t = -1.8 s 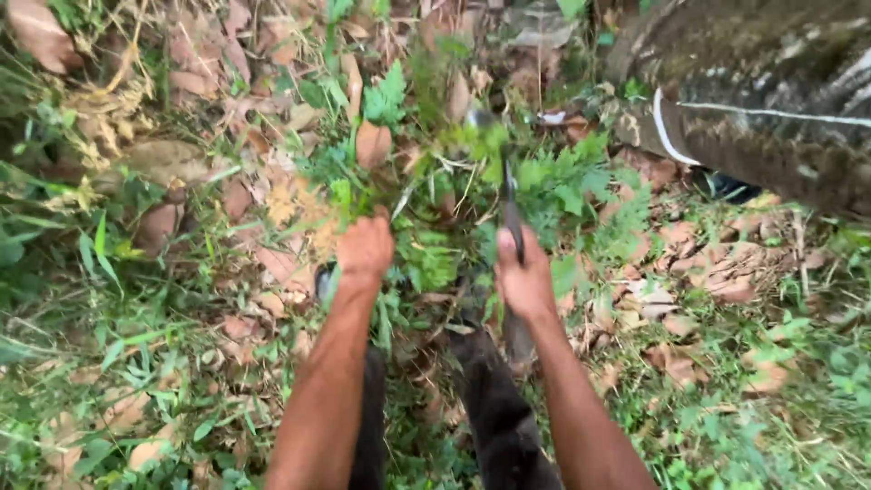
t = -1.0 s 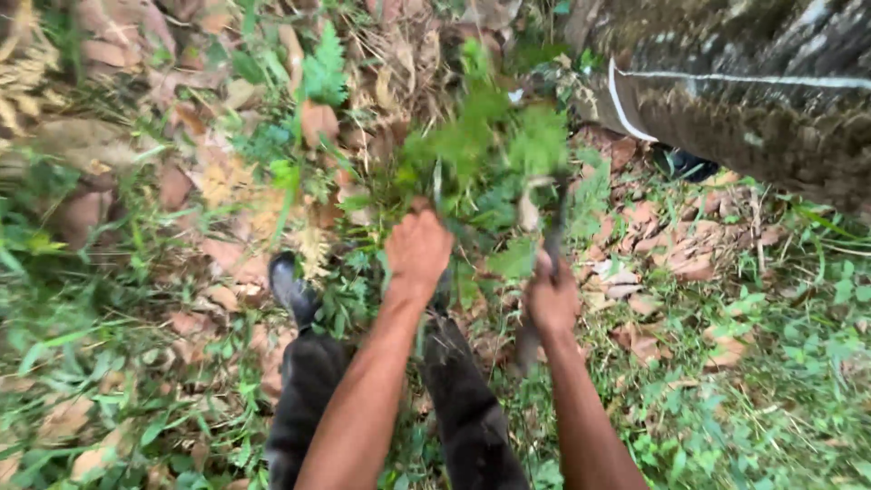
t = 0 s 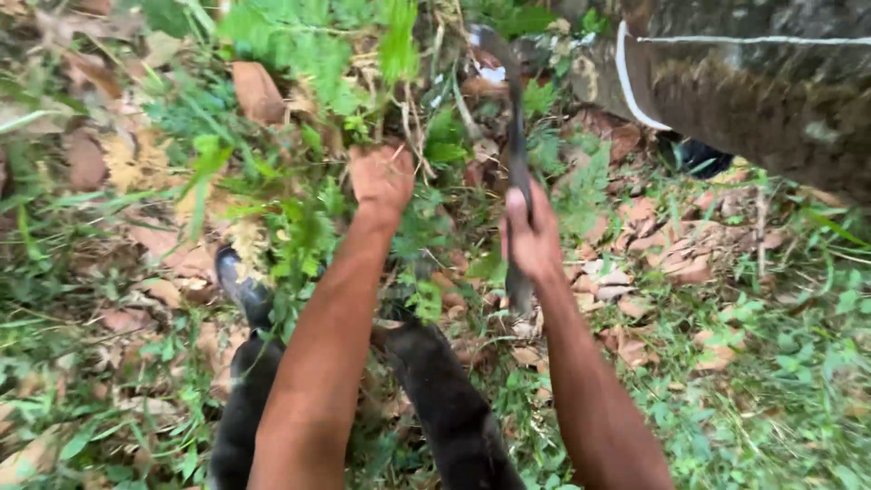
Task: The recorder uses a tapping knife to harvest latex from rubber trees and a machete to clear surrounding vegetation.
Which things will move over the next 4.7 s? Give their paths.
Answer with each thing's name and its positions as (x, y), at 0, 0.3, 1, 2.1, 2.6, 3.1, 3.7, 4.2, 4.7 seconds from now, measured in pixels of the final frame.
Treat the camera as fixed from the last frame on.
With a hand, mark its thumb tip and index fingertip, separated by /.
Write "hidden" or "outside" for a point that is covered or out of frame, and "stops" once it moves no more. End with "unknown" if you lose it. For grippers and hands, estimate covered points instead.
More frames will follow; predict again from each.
curved machete: (519, 161) (526, 266) (514, 330) (533, 241) (442, 15) outside outside outside outside
bunch of cut green weeds: (347, 143) (352, 163) (372, 215) (353, 234) (334, 136) (334, 136) (334, 136) (249, 68) (293, 90)
left hand: (401, 156)/(396, 162) (393, 179)/(388, 187) (409, 249)/(377, 239) (275, 246)/(270, 223) outside outside outside outside outside
right hand: (511, 192)/(508, 186) (521, 300)/(523, 305) (503, 343)/(505, 335) (523, 279)/(516, 291) (440, 50)/(452, 13) outside outside outside outside/(303, 2)

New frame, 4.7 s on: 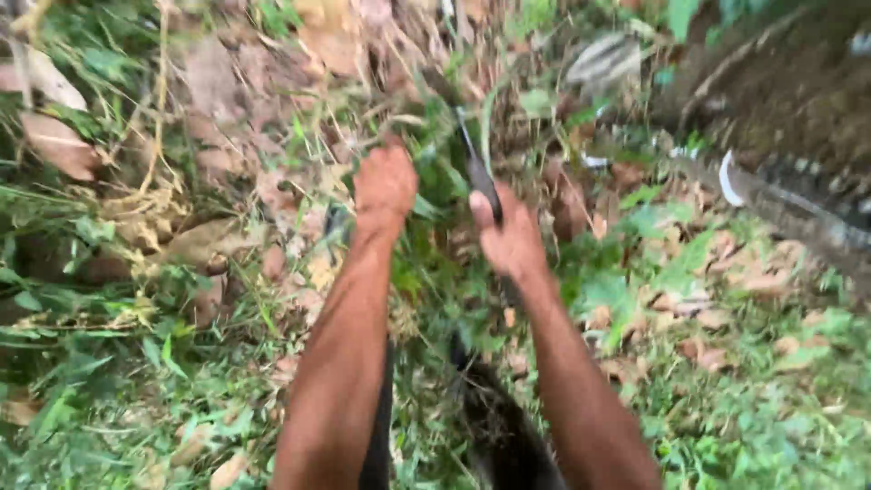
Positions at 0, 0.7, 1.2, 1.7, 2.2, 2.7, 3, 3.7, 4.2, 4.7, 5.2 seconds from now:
curved machete: (478, 166) (640, 345) (665, 379) (558, 309) (547, 367) (474, 430) (529, 482) outside outside outside outside
bunch of cut green weeds: (429, 191) (549, 292) (559, 243) (464, 335) (386, 325) (372, 341) (384, 352) (404, 340) (378, 330) (394, 319) (114, 425)
left hand: (399, 155)/(394, 151) (516, 337)/(514, 323) (558, 289)/(572, 276) (468, 378)/(470, 348) (403, 323)/(372, 314) (389, 346)/(365, 334) (400, 362)/(383, 347) (423, 365)/(411, 351) (405, 352)/(381, 367) (390, 393)/(363, 370) outside
right hand: (475, 197)/(486, 182) (622, 368)/(621, 360) (655, 398)/(646, 393) (550, 336)/(556, 320) (537, 386)/(542, 360) (467, 452)/(471, 437) outside outside outside outside outside

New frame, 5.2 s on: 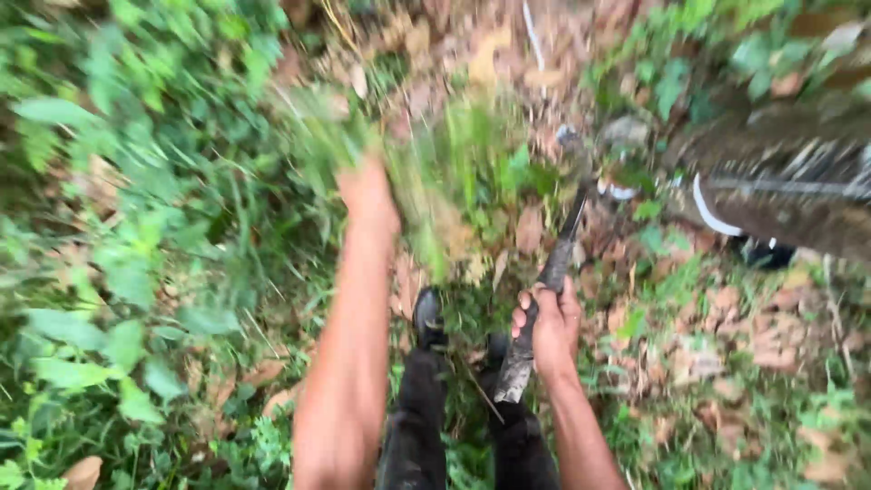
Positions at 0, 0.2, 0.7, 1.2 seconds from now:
curved machete: (559, 256) (605, 191) (630, 243) (664, 320)
left hand: (376, 134)/(352, 126) outside (561, 238)/(537, 210) (634, 321)/(612, 302)
right hand: (542, 286)/(541, 272) (571, 234)/(569, 219) (599, 277)/(603, 270) (645, 356)/(655, 330)

